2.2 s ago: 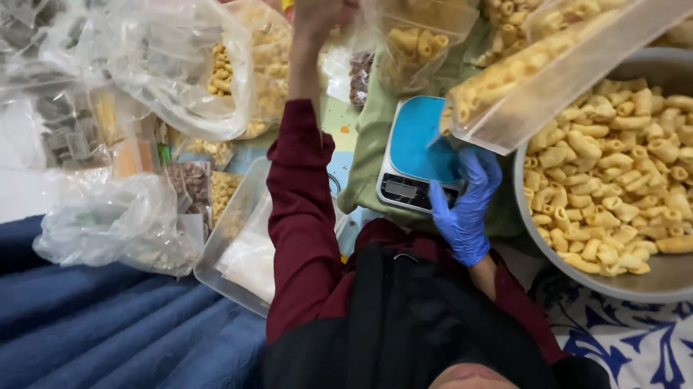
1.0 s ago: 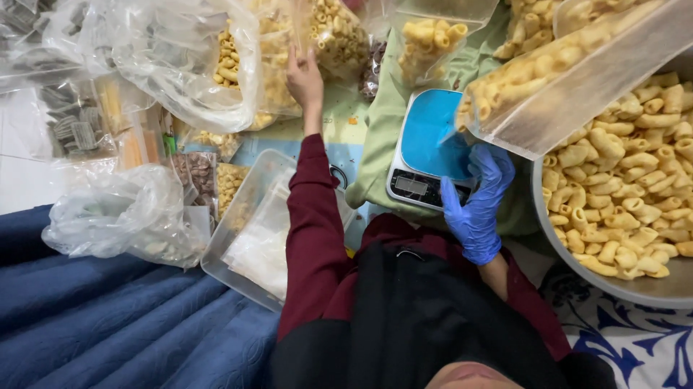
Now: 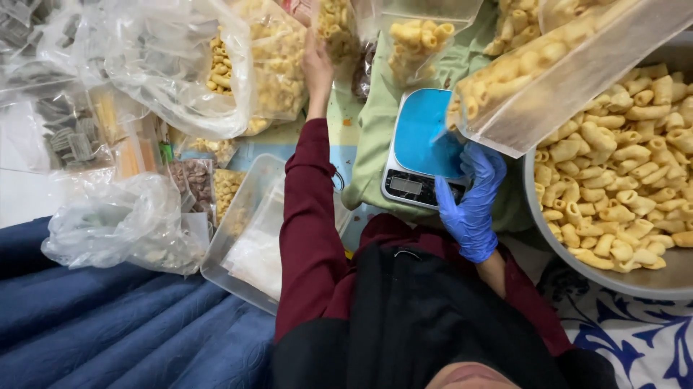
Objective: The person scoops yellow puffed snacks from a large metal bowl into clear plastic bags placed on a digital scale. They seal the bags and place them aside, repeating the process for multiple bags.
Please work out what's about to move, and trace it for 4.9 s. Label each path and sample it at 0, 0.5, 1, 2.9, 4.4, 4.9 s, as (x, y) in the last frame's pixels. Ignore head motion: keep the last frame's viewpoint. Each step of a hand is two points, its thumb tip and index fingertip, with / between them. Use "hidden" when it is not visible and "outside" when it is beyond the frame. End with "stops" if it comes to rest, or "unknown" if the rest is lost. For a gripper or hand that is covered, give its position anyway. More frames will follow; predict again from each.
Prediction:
clear bag of yellow snacks: (337, 29) (321, 31) stops
clear bag of yellow snacks: (419, 42) (419, 42) (342, 41) hidden hidden (313, 98)
clear bag of yellow snacks: (514, 24) (514, 24) (514, 24) hidden (264, 73) (264, 73)
clear bag of yellow snacks: (574, 11) (574, 11) (574, 11) (574, 11) (574, 11) (470, 19)
left hand: (323, 43)/(309, 25) (355, 38)/(337, 12) (332, 41)/(335, 50) unknown
right hand: (439, 179)/(471, 148) (441, 182)/(475, 151) (440, 181)/(472, 153) (437, 180)/(471, 150) (428, 188)/(459, 157) (429, 191)/(456, 158)

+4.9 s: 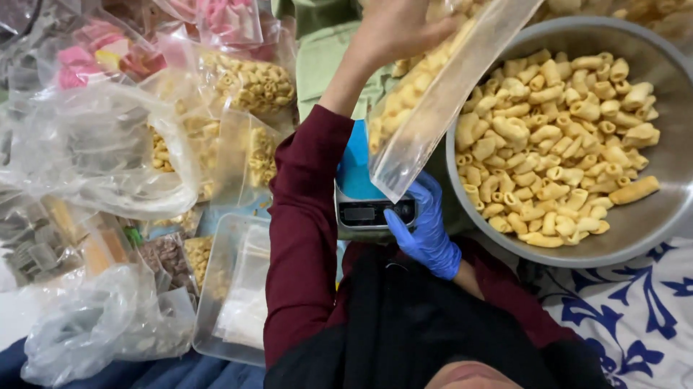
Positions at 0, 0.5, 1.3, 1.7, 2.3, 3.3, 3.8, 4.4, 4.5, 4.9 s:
clear bag of yellow snacks: (258, 158) (258, 158) (258, 158) (258, 158) (258, 158) (258, 158) (258, 158) (274, 139) (269, 133) (277, 145)
clear bag of yellow snacks: (387, 52) (282, 97) (135, 271) (160, 238) (183, 212) (220, 190) stops
right hand: (388, 214)/(401, 180) (385, 215)/(398, 178) (379, 213)/(385, 182) (371, 211)/(386, 175) (371, 213)/(370, 189) (367, 212)/(380, 179) (366, 211)/(378, 177) (377, 212)/(382, 177) (376, 213)/(382, 177) (367, 210)/(380, 176)

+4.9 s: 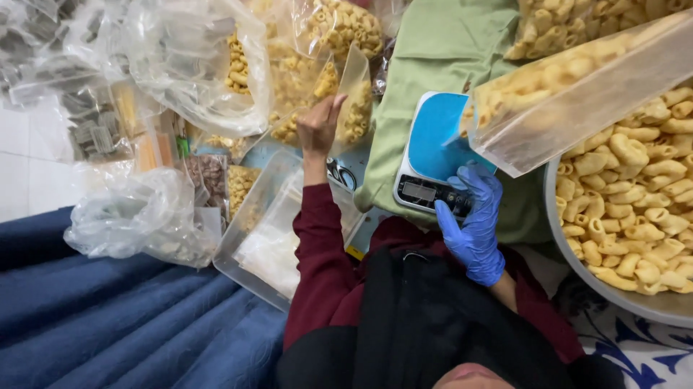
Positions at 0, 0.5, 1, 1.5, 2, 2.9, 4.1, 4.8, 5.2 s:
clear bag of yellow snacks: (353, 108) (351, 84) (329, 115) (344, 83) (353, 41) (360, 59) stops
clear bag of yellow snacks: (558, 99) (558, 99) (558, 99) (558, 99) (558, 99) (558, 99) (329, 105) (349, 124) (362, 123)
left hand: (345, 97)/(340, 101) (360, 104)/(333, 97) (314, 124)/(316, 125) (326, 67)/(327, 63) (313, 9)/(312, 8) (498, 231)/(535, 65) (278, 135)/(283, 128) (361, 148)/(330, 155) (351, 157)/(366, 160)
right hand: (436, 200)/(464, 168) (442, 200)/(456, 173) (471, 195)/(488, 170) (471, 194)/(496, 161) (478, 191)/(502, 161) (485, 210)/(509, 173) (478, 193)/(503, 167) (468, 195)/(491, 170) (473, 196)/(493, 173)

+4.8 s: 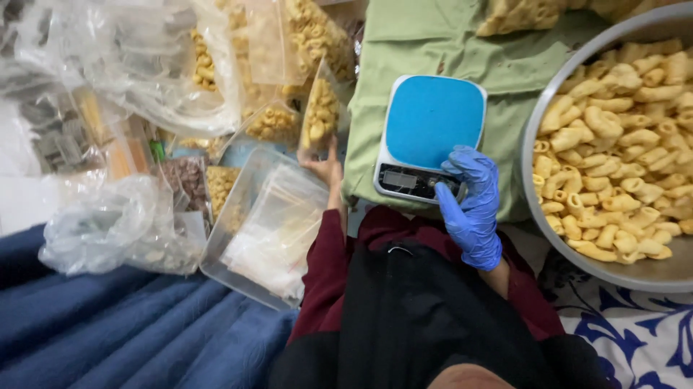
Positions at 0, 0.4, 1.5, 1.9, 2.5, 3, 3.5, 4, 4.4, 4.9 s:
left hand: (335, 136)/(305, 146) (321, 148)/(338, 149) unknown
right hand: (433, 182)/(453, 155) (438, 183)/(455, 158) (447, 193)/(454, 169) (454, 191)/(460, 166) (439, 192)/(444, 173) (432, 191)/(434, 171) (433, 198)/(434, 182) outside outside outside

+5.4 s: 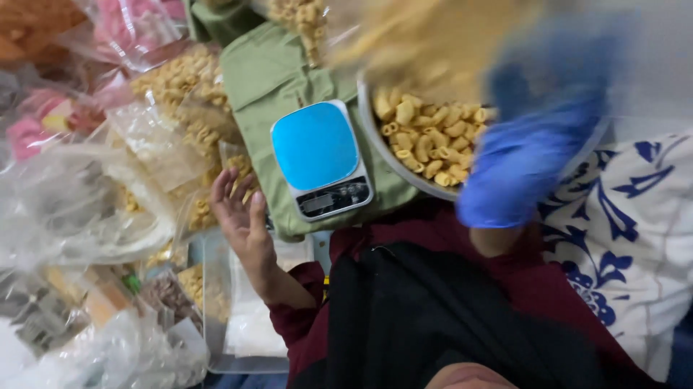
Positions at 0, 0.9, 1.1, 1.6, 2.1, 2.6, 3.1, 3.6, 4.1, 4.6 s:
partly filled clear snack bag: (433, 49) (344, 161) (348, 161) (363, 160) (349, 154) (348, 134) (355, 121) (347, 141) (329, 137) (334, 133)
left hand: (262, 197)/(229, 172) (339, 190)/(278, 119) (340, 193)/(295, 125) (356, 172)/(341, 111) (335, 183)/(264, 125) (382, 184)/(353, 123) (369, 185)/(327, 112) (366, 162)/(349, 106) (315, 153)/(316, 133) (324, 158)/(321, 131)
right hand: (571, 120)/(611, 70) (366, 189)/(360, 170) (436, 160)/(443, 104) (416, 160)/(401, 124) (437, 169)/(400, 95) (460, 145)/(428, 67) (478, 87)/(449, 79) (435, 156)/(419, 159) (471, 92)/(462, 74) (439, 121)/(430, 86)

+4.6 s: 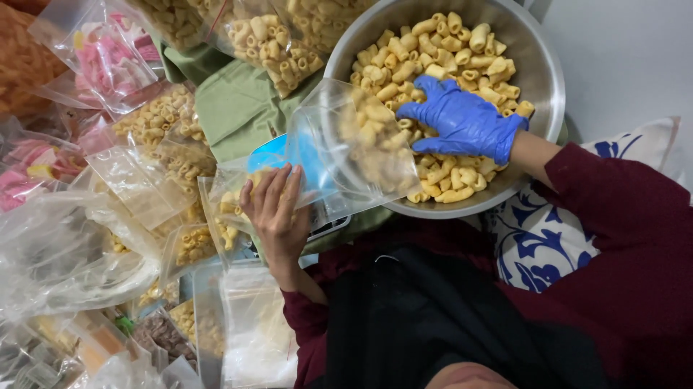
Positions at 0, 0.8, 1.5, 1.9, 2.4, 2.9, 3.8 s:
right hand: (415, 147)/(403, 115) (383, 91)/(384, 60) (387, 111)/(367, 116) (446, 80)/(442, 50) (428, 136)/(407, 106) (426, 105)/(423, 87) (396, 95)/(376, 88)

